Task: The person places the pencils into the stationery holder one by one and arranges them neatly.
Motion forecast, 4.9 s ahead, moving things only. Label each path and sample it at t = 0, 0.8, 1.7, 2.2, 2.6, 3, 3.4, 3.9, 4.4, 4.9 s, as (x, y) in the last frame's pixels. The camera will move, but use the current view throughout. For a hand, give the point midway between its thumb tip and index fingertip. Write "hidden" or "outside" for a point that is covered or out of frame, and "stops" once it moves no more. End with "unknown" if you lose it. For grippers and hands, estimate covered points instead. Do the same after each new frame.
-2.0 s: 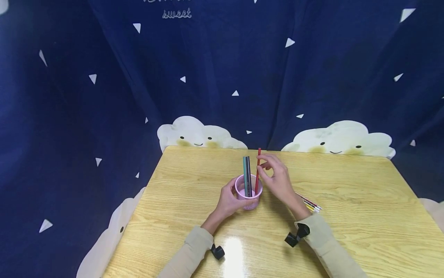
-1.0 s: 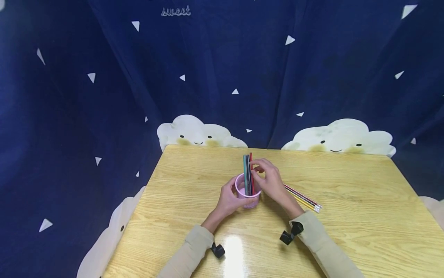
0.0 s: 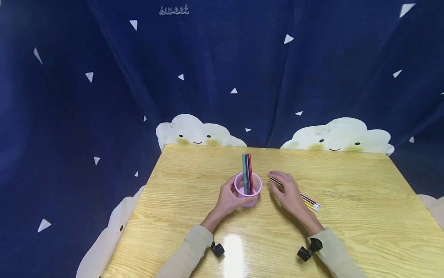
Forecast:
yellow pencil: (293, 195) (293, 195) (290, 199) (289, 200) (289, 200) (283, 196) (282, 188) (275, 181) (272, 160) (253, 168)
right hand: (271, 179) (278, 191) (276, 195) (278, 195) (279, 194) (278, 189) (279, 178) (277, 167) (275, 151) (255, 159)

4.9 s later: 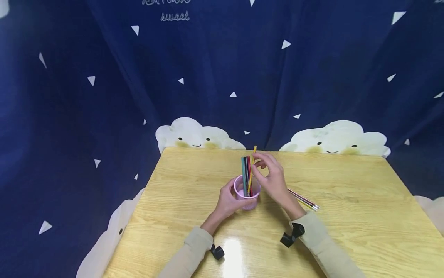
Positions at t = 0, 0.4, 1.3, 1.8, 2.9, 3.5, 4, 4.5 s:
right hand: (254, 161) (247, 170) (254, 174) (270, 176) (277, 191) (276, 195) stops

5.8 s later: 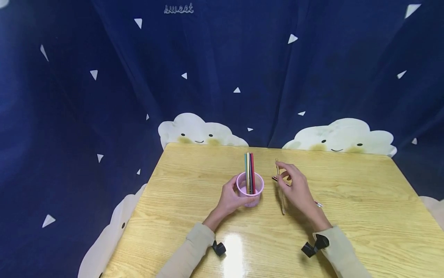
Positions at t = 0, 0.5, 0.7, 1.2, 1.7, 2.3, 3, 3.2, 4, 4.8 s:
yellow and black striped pencil: (280, 187) (275, 177) (273, 170) (263, 161) (256, 169) (252, 173) stops
right hand: (279, 170) (277, 156) (276, 150) (267, 144) (256, 155) (254, 162) (268, 168) (272, 171) (281, 185) (280, 190)

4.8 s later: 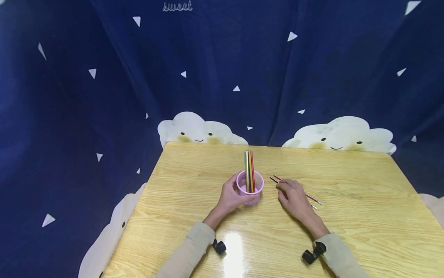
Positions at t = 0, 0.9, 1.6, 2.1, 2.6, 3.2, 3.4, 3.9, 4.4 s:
dark striped pencil: (293, 193) (287, 193) (276, 180) (276, 158) (263, 159) (255, 170) stops
right hand: (280, 189) (279, 186) (277, 168) (278, 150) (266, 154) (256, 164) (255, 166) (256, 166) (266, 167)

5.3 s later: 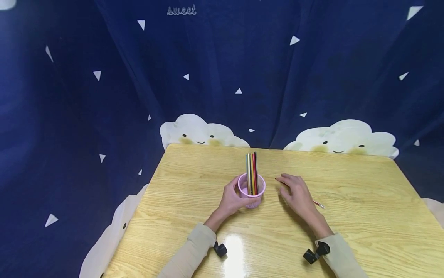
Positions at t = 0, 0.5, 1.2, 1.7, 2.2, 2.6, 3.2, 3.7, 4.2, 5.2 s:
red striped pencil with eraser: (300, 192) (300, 192) (298, 197) (295, 198) (291, 196) (285, 192) (279, 176) (276, 163) (269, 162) (255, 174)
right hand: (281, 183) (283, 189) (283, 190) (283, 191) (282, 186) (280, 180) (281, 165) (280, 156) (273, 156) (254, 170)

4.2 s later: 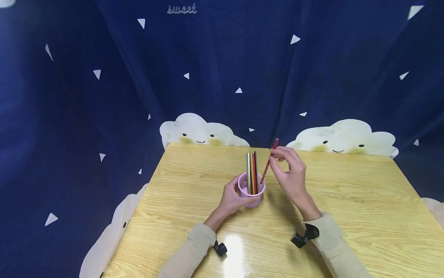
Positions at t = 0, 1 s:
red striped pencil with eraser: (269, 161) (255, 173)
right hand: (273, 155) (254, 170)

